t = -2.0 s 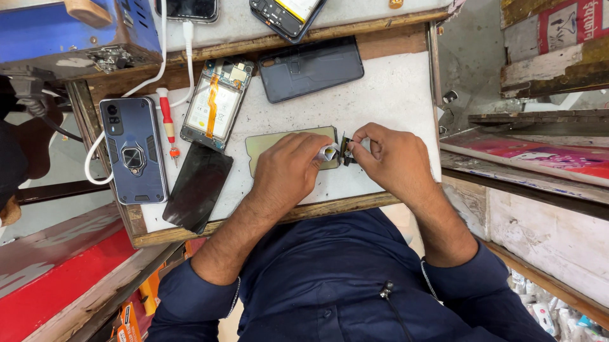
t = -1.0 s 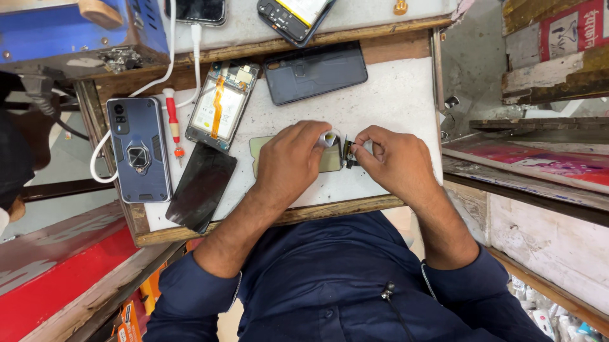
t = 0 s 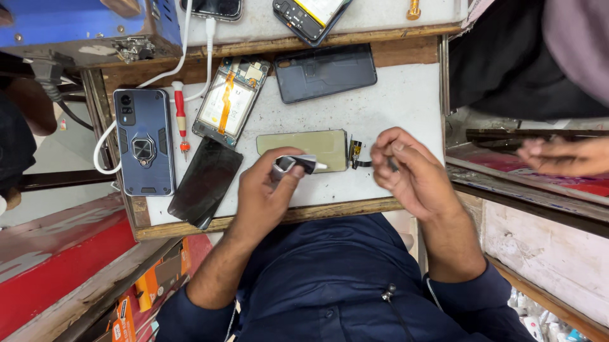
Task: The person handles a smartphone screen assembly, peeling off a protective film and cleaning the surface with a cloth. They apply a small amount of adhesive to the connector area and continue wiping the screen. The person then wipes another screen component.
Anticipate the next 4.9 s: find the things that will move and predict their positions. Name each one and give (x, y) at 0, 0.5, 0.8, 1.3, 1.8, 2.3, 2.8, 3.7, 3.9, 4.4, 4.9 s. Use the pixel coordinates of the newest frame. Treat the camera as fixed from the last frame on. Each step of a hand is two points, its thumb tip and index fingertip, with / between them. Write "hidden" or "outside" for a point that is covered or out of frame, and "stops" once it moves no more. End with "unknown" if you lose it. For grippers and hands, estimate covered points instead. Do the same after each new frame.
black and silver glue tube: (298, 165) (303, 179) (298, 174) (296, 175) (299, 177) (301, 178) (302, 179) (303, 180) (304, 182) (296, 186) (274, 183)
small black glue cap: hidden (344, 162) (334, 164) (330, 169) (332, 170) (336, 173) (335, 178) (337, 178) (332, 179) (317, 180) (304, 182)
left hand: (300, 169)/(300, 154) (304, 188)/(304, 165) (295, 180)/(301, 165) (291, 179)/(299, 167) (295, 181)/(303, 170) (297, 182)/(306, 172) (295, 183)/(306, 173) (298, 184)/(308, 174) (298, 186)/(307, 176) (298, 194)/(297, 175) (276, 190)/(276, 173)
right hand: (389, 149)/(378, 145) (345, 153)/(359, 130) (335, 153)/(352, 136) (333, 156)/(350, 143) (335, 158)/(352, 146) (343, 161)/(361, 157) (342, 169)/(362, 169) (344, 172)/(366, 174) (341, 180)/(359, 188) (328, 184)/(334, 184) (308, 191)/(313, 175)

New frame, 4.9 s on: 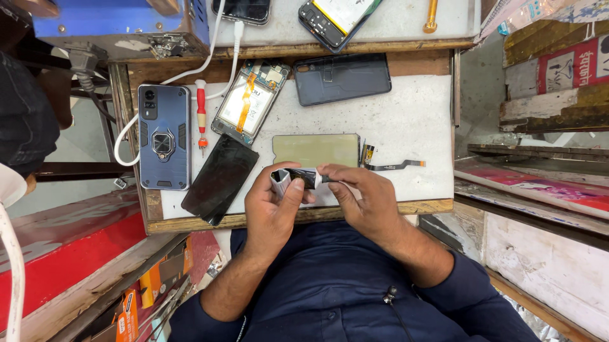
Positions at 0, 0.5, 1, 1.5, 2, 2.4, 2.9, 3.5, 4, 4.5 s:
black and silver glue tube: (296, 178) (280, 204) (287, 202) (296, 193) (425, 58) outside (471, 6) hidden hidden hidden
small black glue cap: (325, 178) (311, 208) (314, 204) (323, 195) (397, 108) (475, 17) (469, 15) hidden hidden hidden
olive-green screen assembly with flex cable: (316, 152) (316, 152) (316, 152) (316, 152) (316, 152) (316, 152) (325, 148) (326, 147) stops
black phone screen panel: (220, 180) (220, 180) (220, 180) (220, 180) (235, 164) (230, 170) (218, 174) stops
left hand: (299, 184)/(299, 168) (282, 205)/(278, 189) (290, 205)/(287, 186) (301, 194)/(296, 177) (255, 183)/(227, 143) (246, 189)/(214, 153) (307, 175)/(314, 134) (308, 172)/(310, 133) (307, 169)/(308, 134) (305, 167)/(306, 132)
right hand: (331, 185)/(336, 170) (313, 211)/(306, 215) (317, 205)/(312, 207) (326, 191)/(317, 191) (423, 83)/(450, 78) (459, 24)/outside (379, 150)/(382, 137) (376, 142)/(374, 136) stops

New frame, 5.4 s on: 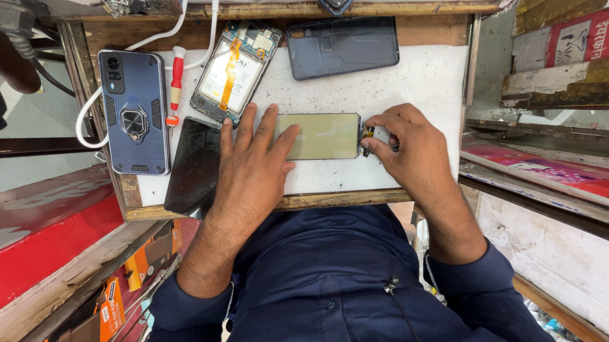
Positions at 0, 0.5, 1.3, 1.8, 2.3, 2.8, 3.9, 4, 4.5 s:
left hand: (292, 166)/(295, 127) (292, 167)/(295, 128) (294, 167)/(295, 129) (294, 165)/(295, 128) (297, 165)/(298, 128) (299, 164)/(299, 128) (298, 169)/(298, 134) (312, 173)/(313, 140) (369, 181)/(366, 144)
right hand: (363, 145)/(370, 122) (368, 137)/(370, 134) (363, 139)/(365, 122) (363, 145)/(366, 126) (376, 151)/(365, 136) (373, 156)/(369, 136) (378, 153)/(370, 129) (379, 155)/(370, 130) (382, 156)/(375, 128)

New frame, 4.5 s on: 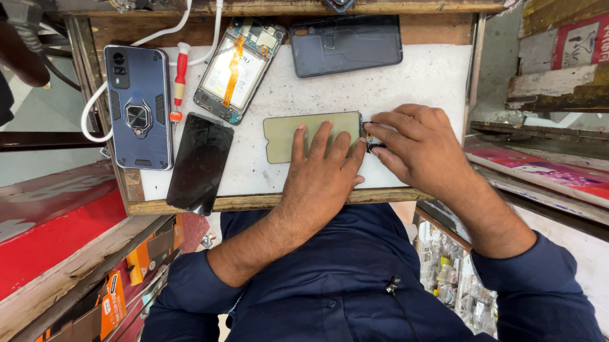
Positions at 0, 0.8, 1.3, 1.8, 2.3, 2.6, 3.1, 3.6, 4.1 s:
left hand: (363, 180)/(360, 143) (364, 186)/(361, 144) (362, 186)/(359, 147) (361, 185)/(358, 145) (360, 184)/(358, 145) (359, 190)/(358, 152) (351, 183)/(355, 151) (354, 180)/(358, 151) (355, 180)/(364, 153)
right hand: (376, 155)/(369, 127) (374, 144)/(365, 124) (371, 144)/(364, 120) (375, 144)/(361, 125) (370, 137)/(364, 122) (362, 135)/(364, 122) (364, 138)/(364, 127) (365, 145)/(367, 130) (364, 143)/(367, 130)

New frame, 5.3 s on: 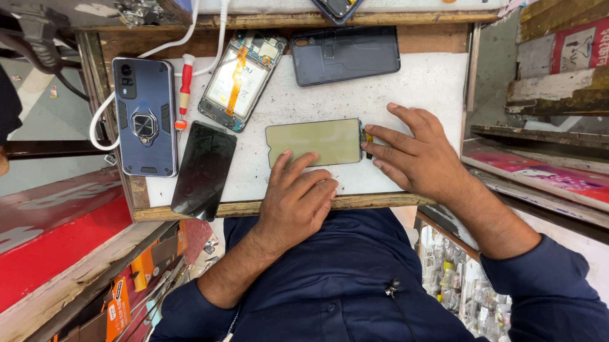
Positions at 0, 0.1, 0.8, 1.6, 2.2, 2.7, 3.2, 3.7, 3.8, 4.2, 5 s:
olive-green screen assembly with flex cable: (313, 143) (314, 144) (322, 162) stops
pink floral cloth: hidden hidden hidden hidden hidden (270, 171) (269, 182) (315, 211) (319, 189) (251, 267) (291, 187)
left hand: (333, 194)/(333, 183) (331, 194)/(332, 184) (308, 277)/(293, 254) unknown
right hand: (376, 165)/(365, 145) (375, 164)/(365, 146) (384, 170)/(377, 153) (396, 160)/(393, 141) (408, 152)/(404, 138) (284, 265)/(279, 233) (318, 264)/(304, 254) (351, 179)/(329, 166) (325, 189)/(308, 178) (267, 274)/(268, 266) (321, 229)/(314, 219)

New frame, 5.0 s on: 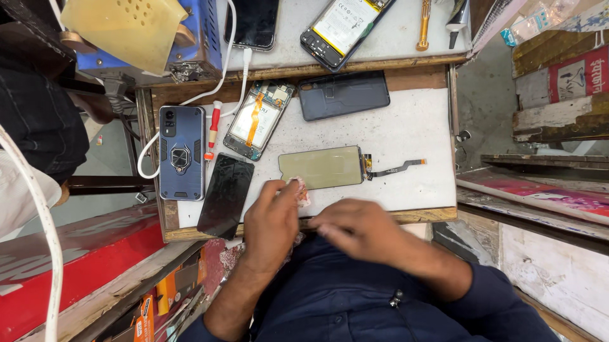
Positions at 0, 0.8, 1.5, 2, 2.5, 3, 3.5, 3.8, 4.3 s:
olive-green screen assembly with flex cable: (321, 168) (325, 159) (323, 152) (329, 156) (329, 158) (327, 157) (325, 154) (328, 157) (331, 158)
pink floral cloth: (299, 194) (351, 158) (343, 146) (297, 162) (290, 149) (314, 170) (361, 166) (250, 237) (264, 235)
left hand: (295, 201)/(296, 185) (343, 181)/(345, 156) (341, 170)/(340, 146) (299, 183)/(296, 161) (293, 170)/(290, 148) (315, 189)/(314, 172) (355, 175)/(360, 162) (359, 180)/(366, 172) (359, 180)/(365, 169)
right hand: (325, 229)/(319, 221) (401, 154)/(396, 150) (413, 144)/(407, 140) (408, 144)/(402, 141) (405, 148)/(398, 144) (403, 147)/(396, 143) (406, 149)/(399, 145) (409, 150)/(402, 145) (415, 149)/(408, 144)

